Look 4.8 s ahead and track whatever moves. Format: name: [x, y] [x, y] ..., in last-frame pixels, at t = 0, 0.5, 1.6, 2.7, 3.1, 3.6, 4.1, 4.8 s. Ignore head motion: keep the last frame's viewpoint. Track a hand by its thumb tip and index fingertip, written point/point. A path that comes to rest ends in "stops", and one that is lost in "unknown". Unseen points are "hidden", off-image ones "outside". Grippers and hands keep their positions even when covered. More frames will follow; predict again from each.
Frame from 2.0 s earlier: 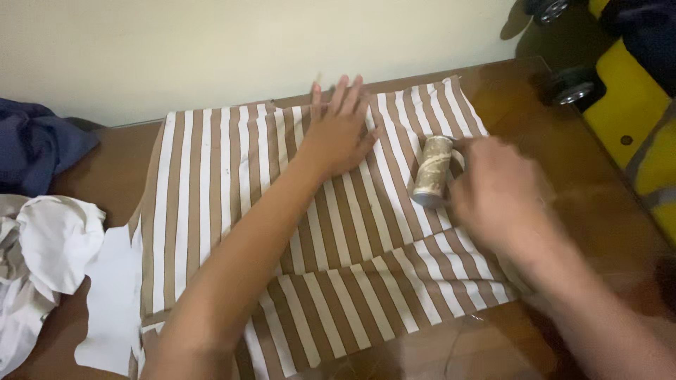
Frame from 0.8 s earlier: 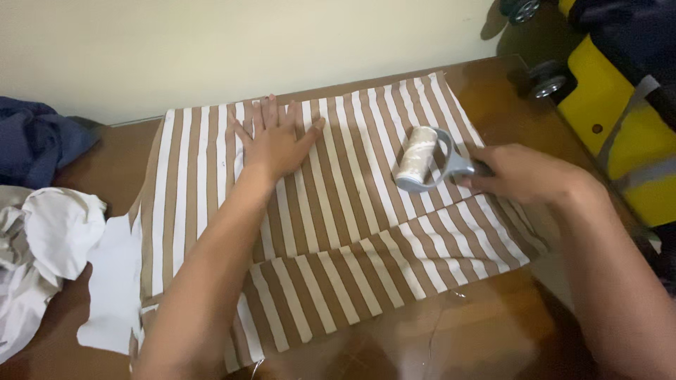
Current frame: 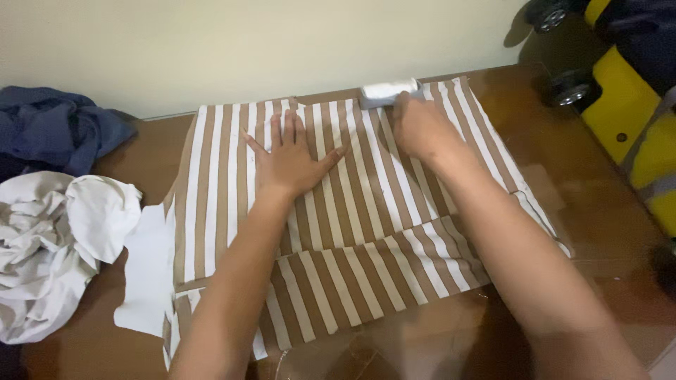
gray-handled lint roller: [391, 98] [391, 100] [374, 132] [357, 102] [359, 118] [362, 119] [331, 135] [321, 110]
left hand: [342, 151]/[297, 118] [343, 154]/[296, 117] [349, 162]/[299, 118] [351, 168]/[299, 120] [351, 168]/[298, 121] [314, 152]/[286, 107] [268, 170]/[254, 141] [266, 166]/[253, 139]
right hand: [401, 107]/[405, 109] [399, 109]/[404, 111] [388, 143]/[390, 143] [361, 119]/[367, 116] [375, 134]/[378, 144] [367, 135]/[373, 131] [342, 148]/[346, 148] [328, 124]/[331, 122]

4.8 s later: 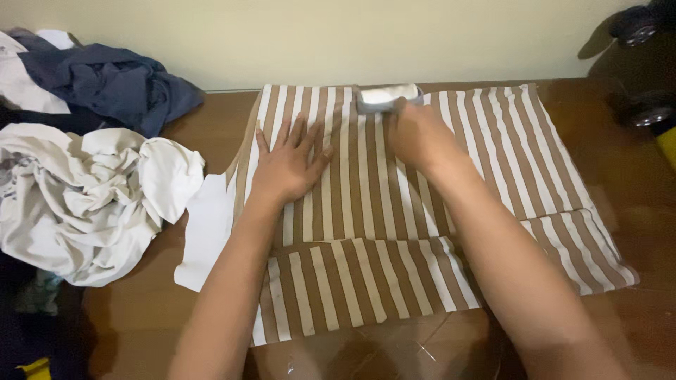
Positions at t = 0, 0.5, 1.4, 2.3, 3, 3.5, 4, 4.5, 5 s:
gray-handled lint roller: [389, 100] [392, 122] [357, 117] [353, 100] [361, 127] [319, 104] [315, 98] [319, 123] [324, 126]
left hand: [329, 150]/[316, 121] [331, 153]/[317, 123] [311, 141]/[302, 121] [321, 148]/[299, 121] [313, 146]/[300, 124] [291, 147]/[278, 122] [288, 144]/[275, 120] [287, 146]/[271, 120] [256, 139]/[257, 122]
right hand: [397, 115]/[398, 113] [408, 134]/[410, 138] [367, 131]/[368, 131] [364, 120]/[365, 114] [371, 140]/[375, 150] [328, 125]/[330, 111] [328, 119]/[329, 115] [331, 136]/[335, 139] [329, 142]/[337, 144]

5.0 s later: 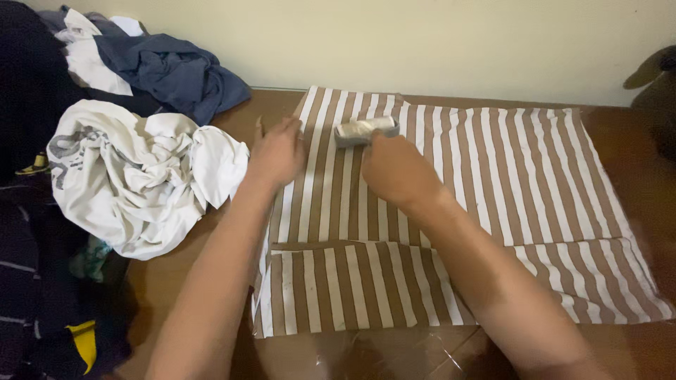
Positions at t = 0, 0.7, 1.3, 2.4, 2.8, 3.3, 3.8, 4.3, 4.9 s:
gray-handled lint roller: [368, 132] [331, 119] [327, 99] [314, 115] [304, 106] [306, 91] [317, 117] [392, 132] [500, 144]
left hand: [297, 140]/[299, 123] [292, 145]/[297, 140] [290, 146]/[293, 138] [283, 143]/[286, 151] [282, 144]/[288, 148] [282, 143]/[290, 147] [283, 141]/[289, 146] [289, 143]/[286, 141] [383, 157]/[376, 135]
right hand: [372, 148]/[377, 150] [346, 127]/[348, 124] [334, 113]/[338, 113] [323, 131]/[327, 123] [317, 111]/[321, 114] [318, 110]/[318, 105] [323, 133]/[327, 129] [416, 152]/[416, 126] [536, 126]/[530, 118]

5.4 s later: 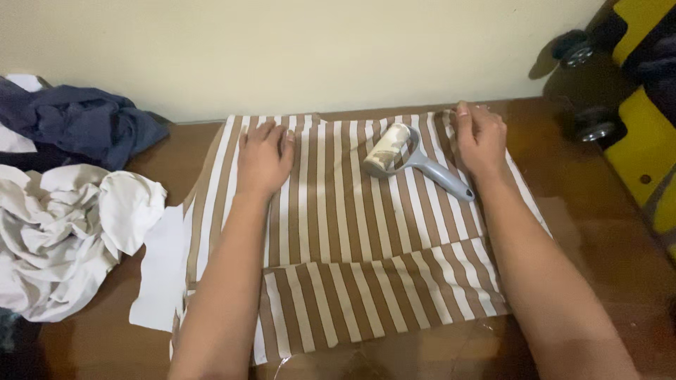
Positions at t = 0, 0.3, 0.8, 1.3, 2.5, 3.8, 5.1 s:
gray-handled lint roller: [398, 152] [398, 152] [398, 152] [398, 152] [398, 152] [400, 232] [295, 171]
brown and white striped shirt: [357, 228] [358, 228] [357, 264] [362, 286] [365, 314] [374, 294] [374, 294]
left hand: [290, 138]/[284, 129] [286, 150]/[271, 128] [283, 178]/[268, 155] [289, 171]/[269, 147] [278, 182]/[268, 164] [295, 183]/[265, 162] [270, 190]/[261, 165]
right hand: [460, 106]/[453, 115] [445, 140]/[442, 123] [438, 176]/[443, 147] [440, 178]/[438, 143] [432, 188]/[427, 158] [435, 248]/[448, 253] [310, 189]/[318, 186]

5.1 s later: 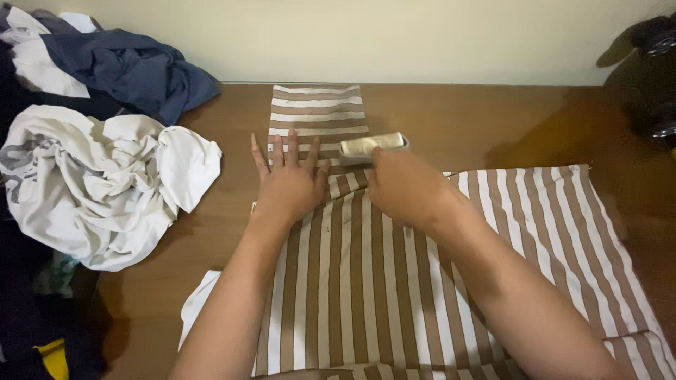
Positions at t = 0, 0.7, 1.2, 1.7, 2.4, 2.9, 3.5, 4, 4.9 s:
gray-handled lint roller: [375, 150] [359, 115] [350, 81] [350, 91] [347, 76] [349, 82] [357, 112] [359, 130] [330, 146]
left hand: [325, 166]/[315, 138] [325, 164]/[321, 137] [325, 164]/[321, 138] [326, 164]/[320, 138] [325, 120]/[313, 91] [325, 120]/[314, 89] [324, 119]/[315, 91] [323, 117]/[314, 89] [298, 131]/[288, 108]
right hand: [373, 169]/[380, 167] [377, 127]/[368, 129] [358, 101]/[355, 105] [366, 106]/[361, 106] [352, 95]/[351, 87] [358, 104]/[357, 100] [373, 133]/[370, 140] [382, 158]/[381, 167] [350, 181]/[357, 158]

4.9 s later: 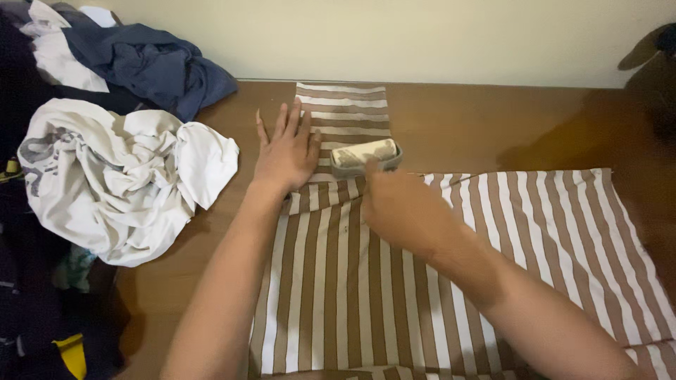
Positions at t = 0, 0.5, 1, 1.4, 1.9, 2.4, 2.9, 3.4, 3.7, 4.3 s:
gray-handled lint roller: [365, 158] [364, 155] [358, 119] [351, 95] [345, 94] [344, 92] [350, 140] [355, 142] [358, 156] [359, 161]
right hand: [373, 190]/[379, 166] [367, 188]/[373, 197] [356, 146]/[365, 144] [351, 114]/[350, 115] [357, 106]/[354, 114] [349, 113]/[348, 115] [365, 157]/[371, 168] [358, 164]/[365, 174] [362, 175]/[371, 184] [359, 187]/[367, 189]

